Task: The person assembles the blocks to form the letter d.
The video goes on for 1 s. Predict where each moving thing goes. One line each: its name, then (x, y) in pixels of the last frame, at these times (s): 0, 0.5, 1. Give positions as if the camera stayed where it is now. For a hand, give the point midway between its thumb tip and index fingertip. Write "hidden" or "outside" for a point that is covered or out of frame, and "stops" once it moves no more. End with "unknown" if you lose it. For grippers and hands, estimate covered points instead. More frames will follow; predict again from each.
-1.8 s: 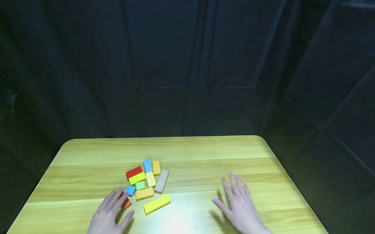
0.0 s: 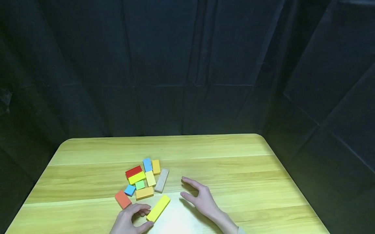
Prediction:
long yellow block: (158, 208) (166, 213) hidden
left hand: (165, 210) (174, 211) unknown

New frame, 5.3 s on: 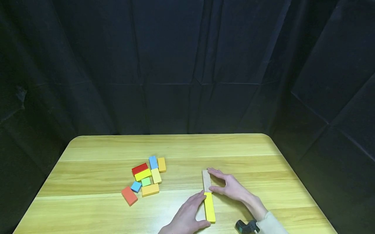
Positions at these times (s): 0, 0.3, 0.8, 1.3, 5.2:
left hand: (218, 203) (218, 204) (218, 203) (218, 203) (142, 188)
right hand: (218, 175) (218, 177) (216, 178) (214, 183) (216, 187)

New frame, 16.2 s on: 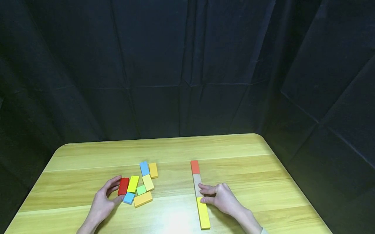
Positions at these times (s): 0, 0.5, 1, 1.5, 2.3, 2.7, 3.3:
dark red block: (123, 186) (121, 185) (120, 183) (125, 181) (148, 174) (157, 174) (171, 170)
left hand: (137, 183) (136, 182) (134, 179) (139, 178) (159, 173) (168, 171) (181, 168)

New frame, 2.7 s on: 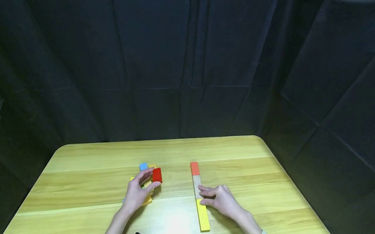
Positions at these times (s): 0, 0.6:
dark red block: (157, 175) (171, 172)
left hand: (168, 173) (181, 169)

